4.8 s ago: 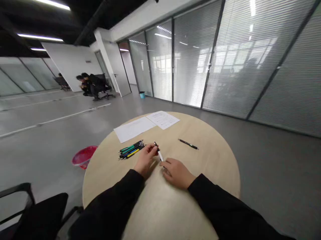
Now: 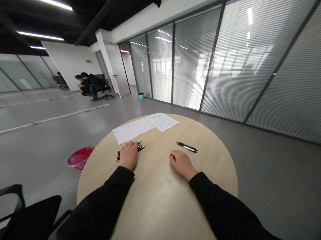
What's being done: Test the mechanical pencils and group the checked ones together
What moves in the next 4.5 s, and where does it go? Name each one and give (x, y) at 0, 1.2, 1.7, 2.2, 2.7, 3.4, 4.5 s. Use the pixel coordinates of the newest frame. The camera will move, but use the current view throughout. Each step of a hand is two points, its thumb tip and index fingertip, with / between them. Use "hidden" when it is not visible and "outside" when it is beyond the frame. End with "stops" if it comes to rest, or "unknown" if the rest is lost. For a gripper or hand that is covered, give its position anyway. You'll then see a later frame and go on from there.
green mechanical pencil with black grip: hidden hidden hidden (152, 153) (161, 155) (165, 153) (165, 152)
left hand: (136, 148)/(137, 147) (134, 148)/(137, 147) (136, 147)/(139, 144) (157, 154)/(159, 151) (158, 153)/(157, 152) (157, 155)/(157, 155) (155, 154)/(154, 154)
right hand: (172, 157)/(171, 159) (173, 159)/(172, 162) (172, 159)/(171, 162) (169, 160)/(167, 157) (167, 160)/(166, 161) (175, 153)/(172, 151) (177, 152)/(176, 150)

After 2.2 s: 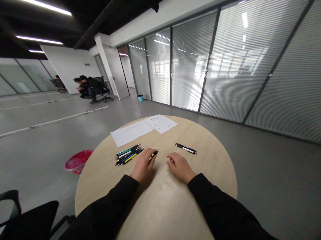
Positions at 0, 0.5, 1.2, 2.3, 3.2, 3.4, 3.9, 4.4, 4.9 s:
green mechanical pencil with black grip: (151, 155) (160, 157) (164, 155) stops
right hand: (169, 162)/(167, 159) (167, 162)/(166, 163) (174, 155)/(172, 153) (177, 153)/(175, 152) (177, 153)/(176, 153) stops

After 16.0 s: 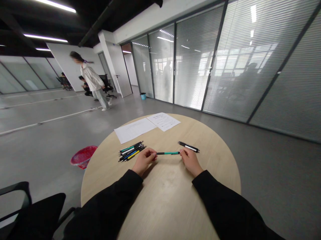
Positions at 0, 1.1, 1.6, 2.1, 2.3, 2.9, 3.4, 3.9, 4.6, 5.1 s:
left hand: (158, 153)/(156, 155) (157, 153)/(155, 154) (155, 151)/(155, 152) (156, 151)/(154, 153) (156, 151)/(154, 154) (157, 152)/(156, 158) (157, 152)/(154, 162) (159, 154)/(157, 158) (158, 154)/(155, 161) (158, 154)/(157, 157)
right hand: (181, 150)/(181, 157) (175, 156)/(177, 162) (173, 160)/(173, 163) (175, 158)/(174, 160) (175, 157)/(175, 159) (176, 154)/(176, 156) (176, 155)/(175, 156) (177, 154)/(176, 155) stops

